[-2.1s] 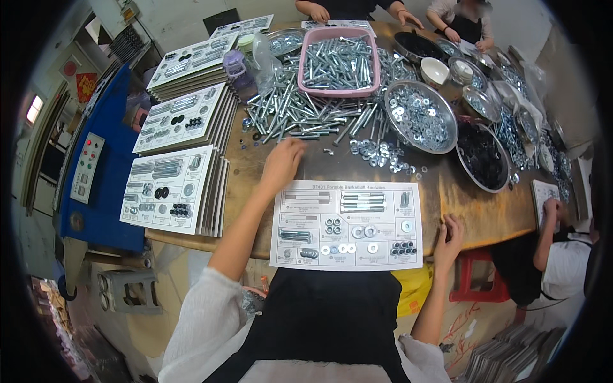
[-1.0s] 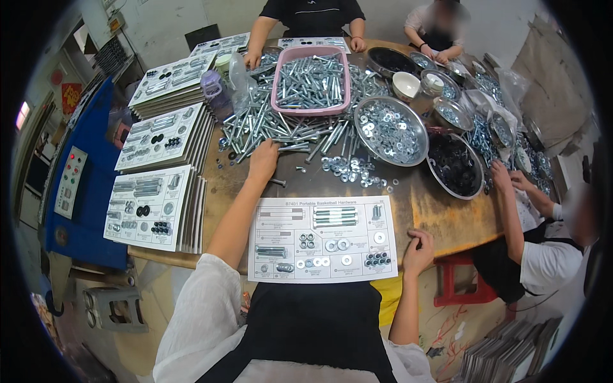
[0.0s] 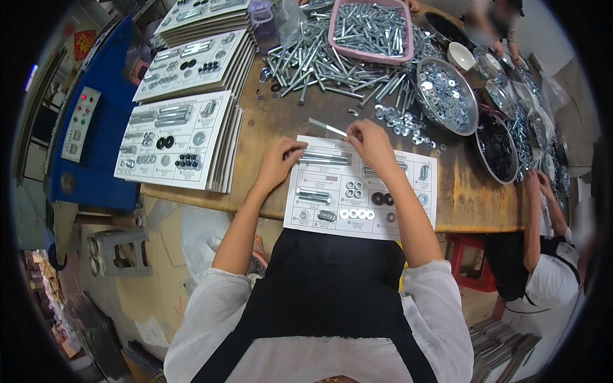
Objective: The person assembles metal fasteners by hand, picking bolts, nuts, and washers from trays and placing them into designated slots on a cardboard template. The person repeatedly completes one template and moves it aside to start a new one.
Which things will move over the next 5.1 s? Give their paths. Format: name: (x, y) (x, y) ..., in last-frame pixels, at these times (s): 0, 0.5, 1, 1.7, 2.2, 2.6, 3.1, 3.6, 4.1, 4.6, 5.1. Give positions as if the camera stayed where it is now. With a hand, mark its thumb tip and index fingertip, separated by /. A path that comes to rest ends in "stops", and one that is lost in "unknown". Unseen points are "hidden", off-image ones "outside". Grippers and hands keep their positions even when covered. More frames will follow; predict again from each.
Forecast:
long silver bolt: (329, 127) (326, 153) (332, 153) (329, 151) (329, 151) (329, 151) (329, 151) (329, 151) (337, 153) (331, 150) (331, 150)
thin silver bolt: hidden hidden hidden hidden hidden (339, 150) (316, 174) stops
left hand: (302, 152)/(304, 146) (308, 160)/(310, 148) (315, 161)/(317, 145) (267, 174)/(271, 175) (266, 173)/(270, 176) (266, 170)/(271, 174) (265, 168)/(270, 172) (286, 157)/(287, 153) (318, 161)/(323, 149) (293, 152)/(292, 145) (279, 212)/(281, 196)
right hand: (347, 139)/(352, 137) (354, 152)/(353, 149) (368, 145)/(362, 138) (377, 51)/(387, 54) (390, 48)/(394, 49) (354, 156)/(357, 150) (335, 181)/(335, 177) (385, 153)/(379, 147) (364, 156)/(359, 150) (417, 157)/(415, 146) (441, 183)/(437, 181)

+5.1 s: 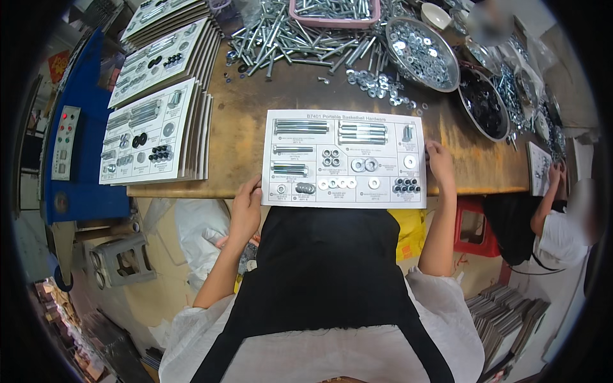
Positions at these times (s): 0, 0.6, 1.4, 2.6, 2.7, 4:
white cardboard hardware template: (344, 158) (337, 151) (161, 119) (142, 127) stops
white cardboard hardware template: (540, 169) (540, 169) (540, 169) (540, 169) (540, 169) (479, 177)
left hand: (260, 192)/(261, 175) (252, 191)/(250, 160) (105, 157)/(109, 137) (140, 186)/(148, 180) (166, 190)/(175, 182) (262, 185)/(268, 176)
right hand: (428, 145)/(425, 144) (430, 138)/(425, 129) (224, 81)/(220, 74) (297, 126)/(287, 126) (297, 125)/(287, 125) (513, 214)/(517, 207)

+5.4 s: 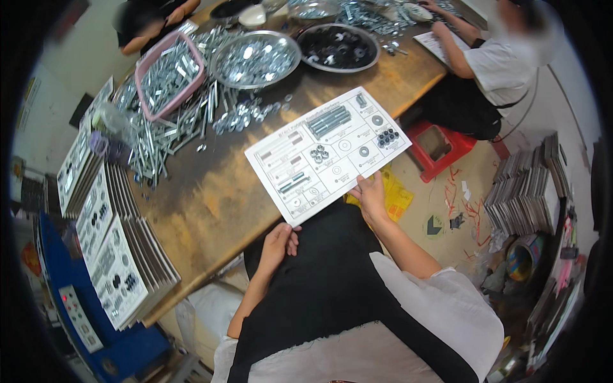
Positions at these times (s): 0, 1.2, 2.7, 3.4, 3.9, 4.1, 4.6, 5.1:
white cardboard hardware template: (329, 153) (271, 190) stops
long silver bolt: hidden hidden hidden (216, 121) (221, 184) (218, 188) (225, 183) (222, 190)
left hand: (288, 226)/(298, 234) (221, 260)/(228, 275) (189, 151)/(194, 159) (212, 205)/(210, 194) (201, 198)/(202, 196) (202, 199)/(202, 196) (219, 204)/(216, 190) (212, 212)/(202, 199)
right hand: (359, 177)/(365, 167) (321, 239)/(310, 237) (311, 121)/(302, 118) (217, 132)/(222, 123) (229, 174)/(224, 173) (229, 174)/(224, 174) (242, 165)/(236, 167) (232, 163)/(227, 160)

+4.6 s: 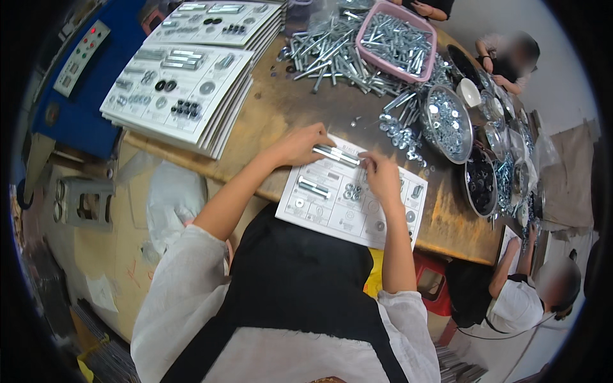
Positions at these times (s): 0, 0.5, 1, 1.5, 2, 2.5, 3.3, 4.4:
thin silver bolt: hidden hidden hidden hidden (358, 68) (313, 172) stops
left hand: (319, 159)/(329, 148) (310, 158)/(315, 140) (271, 170)/(275, 165) (262, 165)/(269, 166) (259, 162)/(265, 169) (264, 157)/(269, 163) (259, 152)/(265, 161) (376, 141)/(365, 139)
right hand: (368, 164)/(361, 158) (366, 153)/(362, 145) (428, 72)/(424, 60) (366, 45)/(365, 45) (363, 72)/(359, 65) (316, 175)/(313, 168) (392, 148)/(403, 132) (433, 205)/(432, 199)

